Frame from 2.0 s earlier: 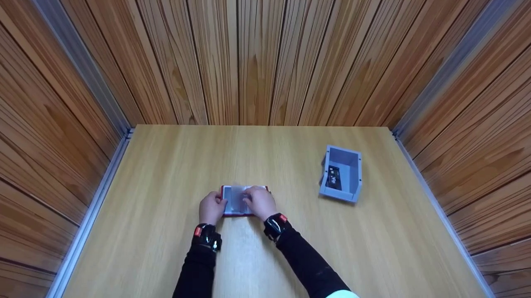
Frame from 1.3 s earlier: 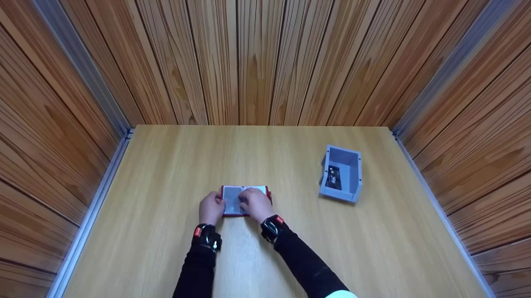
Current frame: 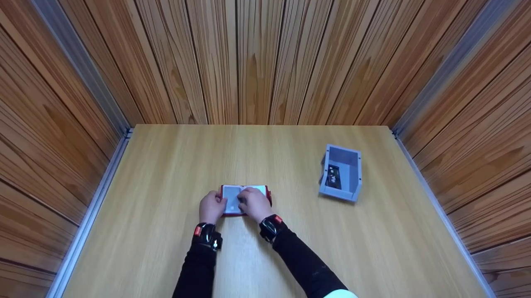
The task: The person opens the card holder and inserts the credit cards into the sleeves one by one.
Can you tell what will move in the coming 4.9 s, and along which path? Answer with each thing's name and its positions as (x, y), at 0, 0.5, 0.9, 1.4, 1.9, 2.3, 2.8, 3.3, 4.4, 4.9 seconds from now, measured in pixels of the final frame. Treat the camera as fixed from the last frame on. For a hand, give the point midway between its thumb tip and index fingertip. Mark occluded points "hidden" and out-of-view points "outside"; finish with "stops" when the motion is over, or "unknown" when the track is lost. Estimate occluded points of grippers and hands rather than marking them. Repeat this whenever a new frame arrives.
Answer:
dark credit card with white print: (334, 176) (334, 176) (334, 176) (334, 176) (334, 176) (334, 176) (332, 173) (332, 173) (333, 174) (339, 167)
right hand: (244, 201) (244, 200) (265, 187) (325, 170) (342, 171) (340, 177) (338, 180) (336, 181) (343, 179) (351, 167)

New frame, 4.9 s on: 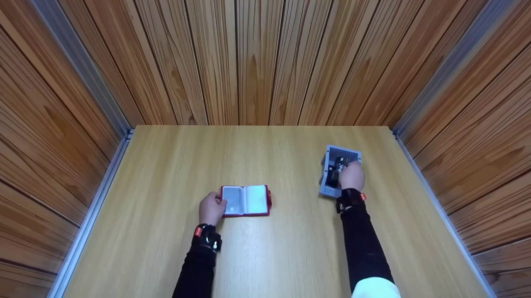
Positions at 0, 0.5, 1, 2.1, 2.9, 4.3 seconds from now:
dark credit card with white print: (339, 167) (342, 158) (319, 154) (271, 176) (252, 190) (250, 200)
right hand: (352, 168) (354, 157) (332, 154) (284, 176) (263, 188) (260, 197)

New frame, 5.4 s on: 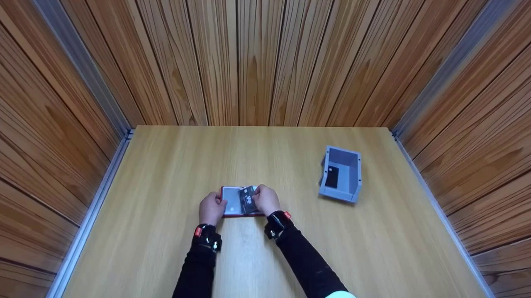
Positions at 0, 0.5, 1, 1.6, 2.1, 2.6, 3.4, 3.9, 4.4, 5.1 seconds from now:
dark credit card with white print: (248, 199) (247, 200) (242, 200) (236, 200) stops
right hand: (259, 197) (256, 196) (253, 197) (248, 197) (245, 199) (245, 198) (247, 197) (254, 193) (257, 197) (257, 198)

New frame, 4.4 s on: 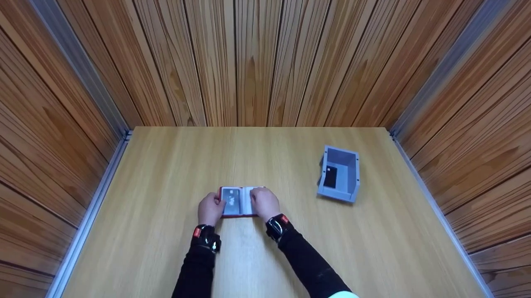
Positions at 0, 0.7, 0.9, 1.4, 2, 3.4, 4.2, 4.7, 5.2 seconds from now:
right hand: (256, 197) (256, 199) (255, 198) (252, 199) (249, 200) (242, 202) stops

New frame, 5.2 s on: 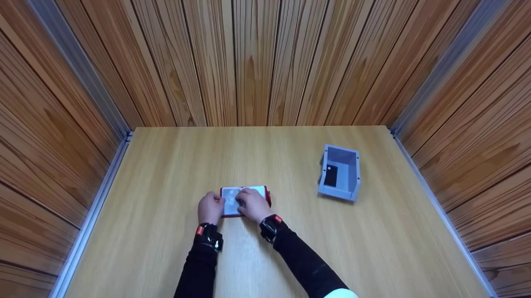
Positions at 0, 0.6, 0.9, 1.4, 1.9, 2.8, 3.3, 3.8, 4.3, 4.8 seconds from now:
right hand: (242, 204) (242, 204) (243, 200) (275, 180) (329, 167) (335, 178) (334, 181) (336, 181) (336, 179) (338, 176)

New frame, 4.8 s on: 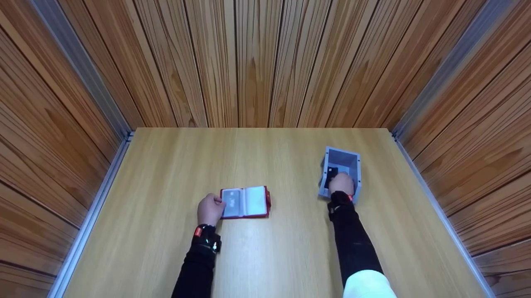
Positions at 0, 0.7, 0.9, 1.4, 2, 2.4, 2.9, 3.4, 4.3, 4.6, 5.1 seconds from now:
plain black credit card: (332, 174) (333, 171) (335, 169) (339, 160) (312, 164) (293, 172) (264, 182) (250, 191) (248, 202) stops
right hand: (339, 178) (342, 173) (345, 170) (349, 161) (324, 165) (305, 174) (278, 184) (264, 193) (261, 201) stops

